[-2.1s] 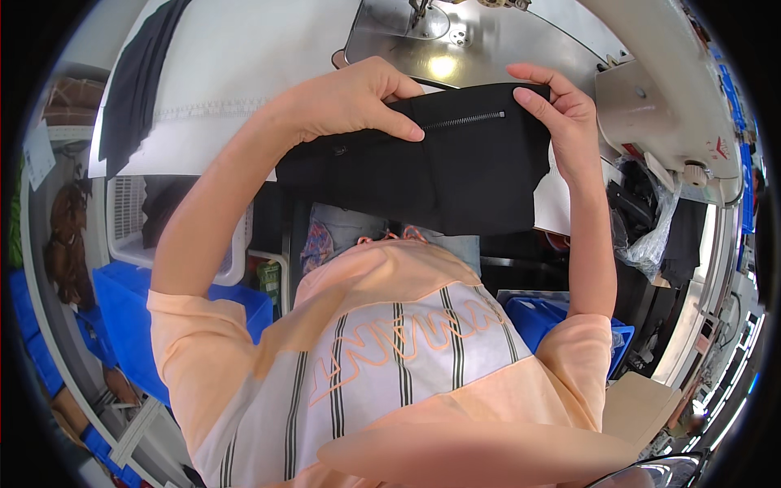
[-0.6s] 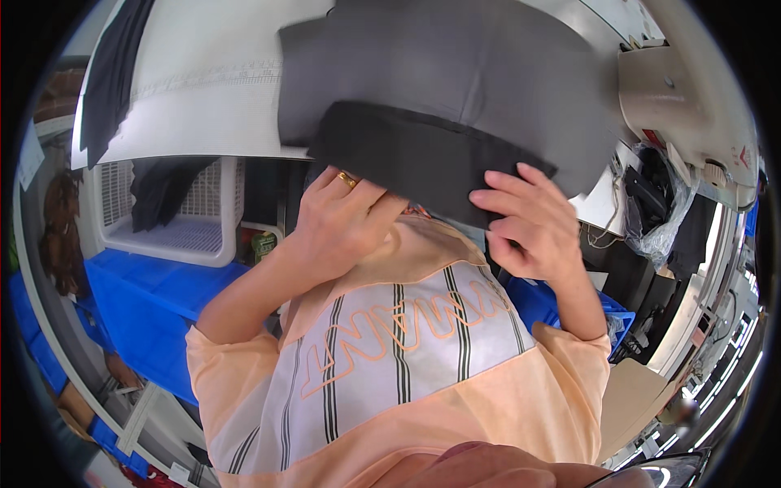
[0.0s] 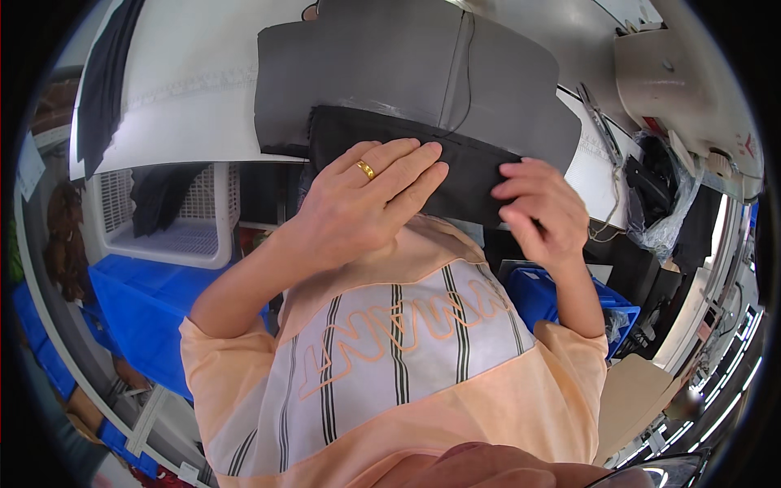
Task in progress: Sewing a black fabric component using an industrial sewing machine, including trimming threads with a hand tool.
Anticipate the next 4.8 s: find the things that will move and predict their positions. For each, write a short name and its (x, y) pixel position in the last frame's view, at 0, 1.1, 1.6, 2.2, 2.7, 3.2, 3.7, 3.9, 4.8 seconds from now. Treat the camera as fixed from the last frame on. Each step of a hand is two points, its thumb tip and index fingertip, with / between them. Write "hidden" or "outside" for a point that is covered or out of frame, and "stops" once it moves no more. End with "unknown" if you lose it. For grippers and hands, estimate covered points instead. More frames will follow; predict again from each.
black fabric panel with zipper: (421, 107) (411, 121) (409, 125) stops
metal thread snips: (600, 124) (601, 129) (498, 166) (494, 168) (491, 164) (490, 166) (488, 166) (486, 165) (493, 164)
left hand: (402, 211)/(433, 169) (418, 205)/(450, 173) (423, 207)/(450, 175) unknown
right hand: (490, 209)/(511, 208) (613, 129)/(605, 106) (488, 180)/(497, 142) (487, 183)/(491, 144) (482, 176)/(489, 139) (483, 180)/(491, 142) (477, 181)/(484, 138) (474, 178)/(478, 141) (483, 178)/(490, 137)

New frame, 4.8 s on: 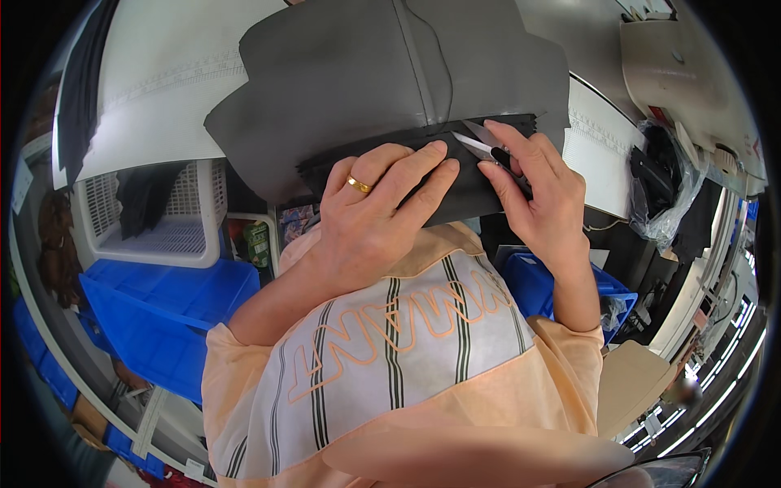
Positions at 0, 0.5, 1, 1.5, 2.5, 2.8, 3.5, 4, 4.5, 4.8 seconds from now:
black fabric panel with zipper: (400, 113) (400, 114) (401, 113) (400, 113) (402, 111) (401, 105) (432, 86) (433, 81) (430, 60) (431, 61)
metal thread snips: (495, 152) (493, 151) (494, 152) (497, 153) (497, 145) (574, 106) hidden hidden hidden hidden
left hand: (417, 197)/(446, 166) (423, 203)/(442, 167) (417, 200)/(447, 166) (418, 196)/(449, 166) (412, 191)/(442, 165) (401, 191)/(435, 157) (406, 83)/(394, 64) (415, 87)/(417, 65) (411, 60)/(418, 54) (409, 60)/(415, 56)
right hand: (483, 166)/(491, 122) (480, 161)/(487, 124) (480, 166)/(489, 124) (486, 163)/(492, 123) (480, 158)/(489, 115) (557, 102)/(574, 77) (482, 56)/(468, 68) (496, 51)/(472, 56) (503, 36)/(472, 17) (506, 36)/(474, 19)

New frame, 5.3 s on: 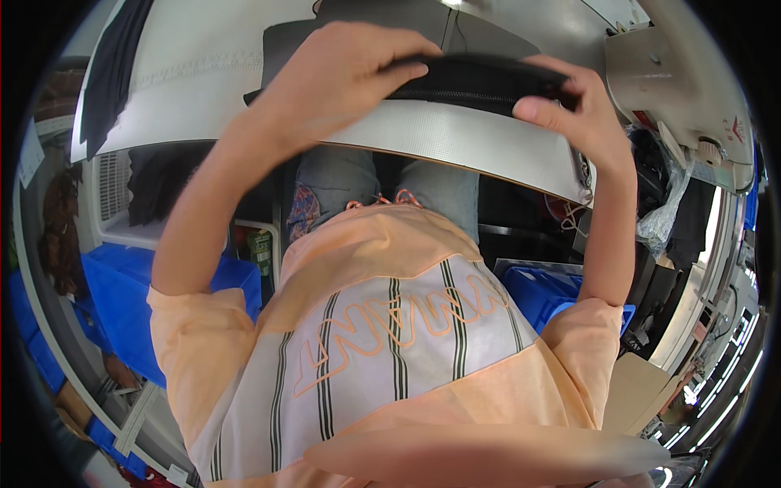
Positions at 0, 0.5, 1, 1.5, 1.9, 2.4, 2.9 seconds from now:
black fabric panel with zipper: (445, 76) (405, 105) (407, 104) (428, 86) stops
metal thread snips: hidden (575, 138) (575, 138) (575, 138) (562, 143) (493, 125) (488, 126)
left hand: (413, 73)/(425, 51) (390, 175)/(411, 135) (398, 178)/(419, 133) (441, 96)/(438, 87) (442, 97)/(437, 92) (438, 94)/(439, 85) (441, 103)/(443, 89)
right hand: (515, 110)/(516, 93) (479, 187)/(480, 156) (467, 130)/(457, 117) (572, 138)/(591, 119) (566, 145)/(562, 118) (473, 137)/(475, 91) (473, 136)/(471, 91)

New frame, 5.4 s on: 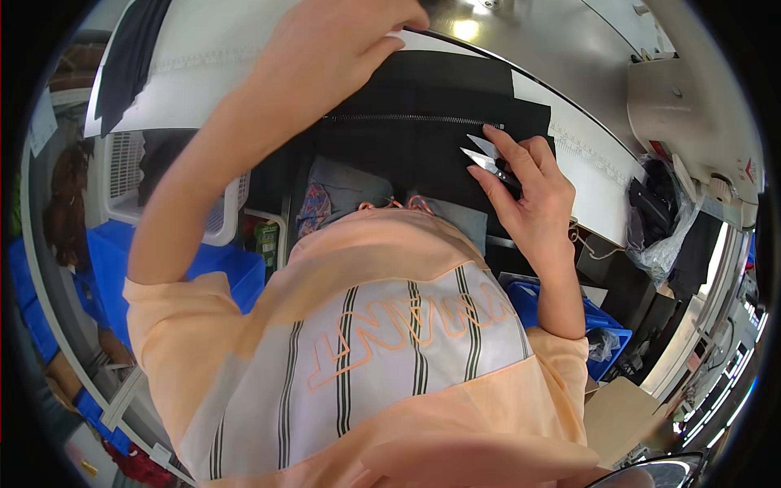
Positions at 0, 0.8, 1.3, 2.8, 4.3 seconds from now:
metal thread snips: (498, 167) (476, 136) (485, 123) (490, 152) (488, 139)
left hand: (394, 43)/(414, 19) (412, 182)/(426, 151) (409, 177)/(424, 149) (419, 113)/(419, 109) (392, 167)/(413, 136)
right hand: (480, 173)/(492, 133) (455, 148)/(457, 141) (452, 134)/(450, 132) (472, 155)/(491, 141) (475, 137)/(475, 120)

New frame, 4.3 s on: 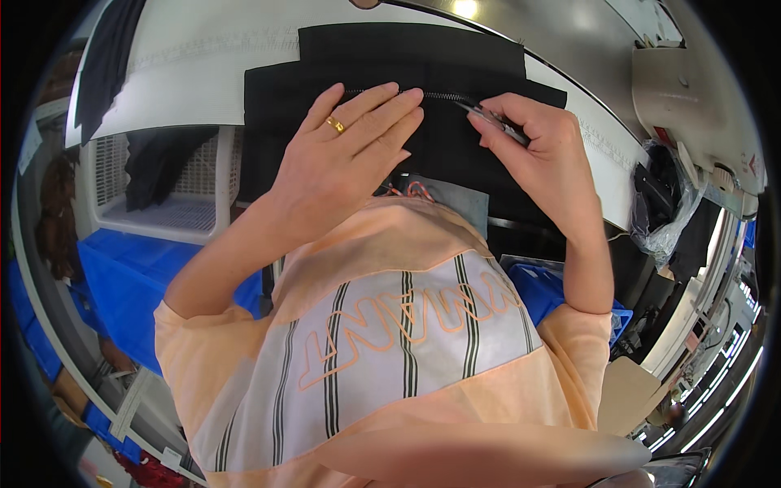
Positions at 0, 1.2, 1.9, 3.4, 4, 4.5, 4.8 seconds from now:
black fabric panel with zipper: (403, 110) (403, 110) (403, 110) (411, 105) (374, 89) (372, 94) (368, 94)
metal thread snips: (498, 123) (450, 138) hidden (619, 135) (494, 129) (443, 122) (435, 126)
left hand: (395, 154)/(418, 121) (380, 153)/(396, 109) (383, 146)/(391, 112) (408, 129)/(428, 105) (359, 109)/(358, 91) (354, 165)/(367, 135) (351, 162)/(366, 132)
right hand: (484, 122)/(483, 104) (466, 132)/(469, 121) (558, 125)/(563, 104) (620, 127)/(620, 113) (466, 150)/(481, 107) (440, 138)/(448, 111) (431, 139)/(435, 112)

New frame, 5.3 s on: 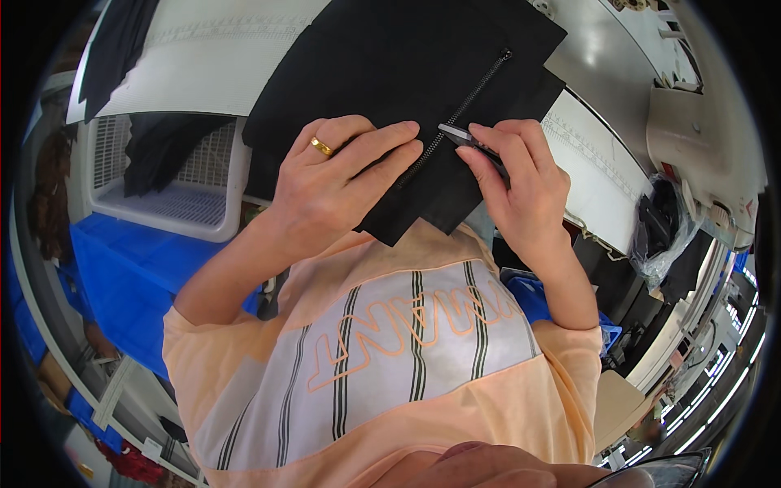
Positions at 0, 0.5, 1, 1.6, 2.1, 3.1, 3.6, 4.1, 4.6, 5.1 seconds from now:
black fabric panel with zipper: (406, 102) (404, 101) (404, 100) (411, 98) (362, 88) (411, 15) (418, 4) outside outside outside
metal thread snips: (476, 144) (475, 142) (607, 148) stops
left hand: (386, 167)/(408, 147) (386, 163)/(407, 143) (387, 212)/(401, 147) (391, 165)/(421, 136) (349, 166)/(374, 129) (395, 64)/(431, 39) (421, 53)/(448, 29) (463, 20)/(495, 7) (460, 19)/(492, 4) (452, 19)/(485, 5)
right hand: (463, 151)/(479, 133) (462, 154)/(478, 134) (493, 203)/(490, 148) (477, 175)/(446, 135) (471, 140)/(438, 102) (512, 79)/(513, 47) (513, 61)/(493, 20) (572, 45)/(559, 2) (550, 37)/(545, 36) (534, 0)/(517, 5)

